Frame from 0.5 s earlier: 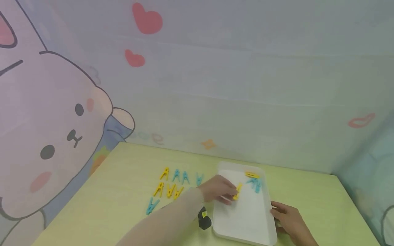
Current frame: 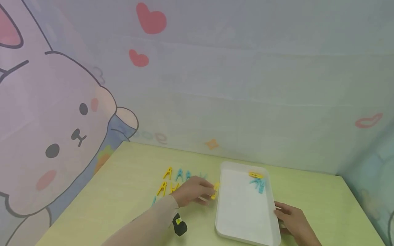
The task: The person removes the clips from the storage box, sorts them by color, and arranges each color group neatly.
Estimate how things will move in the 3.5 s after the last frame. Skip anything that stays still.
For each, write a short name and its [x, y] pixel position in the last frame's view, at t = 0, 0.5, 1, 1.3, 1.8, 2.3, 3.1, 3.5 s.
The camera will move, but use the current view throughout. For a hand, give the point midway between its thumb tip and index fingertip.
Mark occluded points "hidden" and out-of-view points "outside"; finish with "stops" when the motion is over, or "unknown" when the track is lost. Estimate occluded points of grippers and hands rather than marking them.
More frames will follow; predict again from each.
yellow clothespin: [215, 191] [189, 195] [172, 204] stops
left hand: [212, 186] [188, 191] [166, 202] [164, 202] [164, 200] [184, 184] [226, 173] [240, 176]

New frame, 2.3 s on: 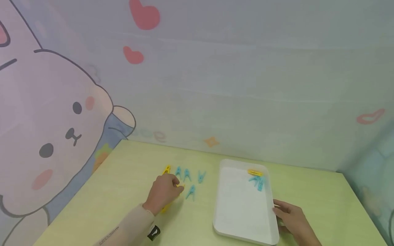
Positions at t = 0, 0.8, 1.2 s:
left hand: [181, 183] [223, 171] [238, 174]

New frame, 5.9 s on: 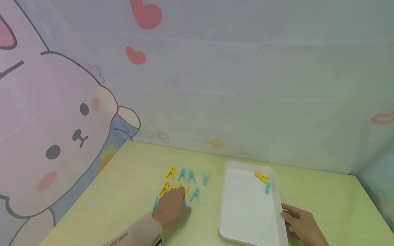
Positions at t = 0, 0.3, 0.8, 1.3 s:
left hand: [185, 200] [191, 193] [216, 179] [243, 174]

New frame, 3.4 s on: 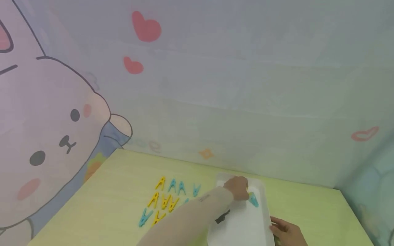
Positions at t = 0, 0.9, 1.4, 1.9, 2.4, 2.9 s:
yellow clothespin: [248, 191] [222, 197] [198, 207] [185, 223] [182, 227] [183, 224]
left hand: [242, 188] [221, 191] [198, 200] [183, 209] [181, 211] [191, 201]

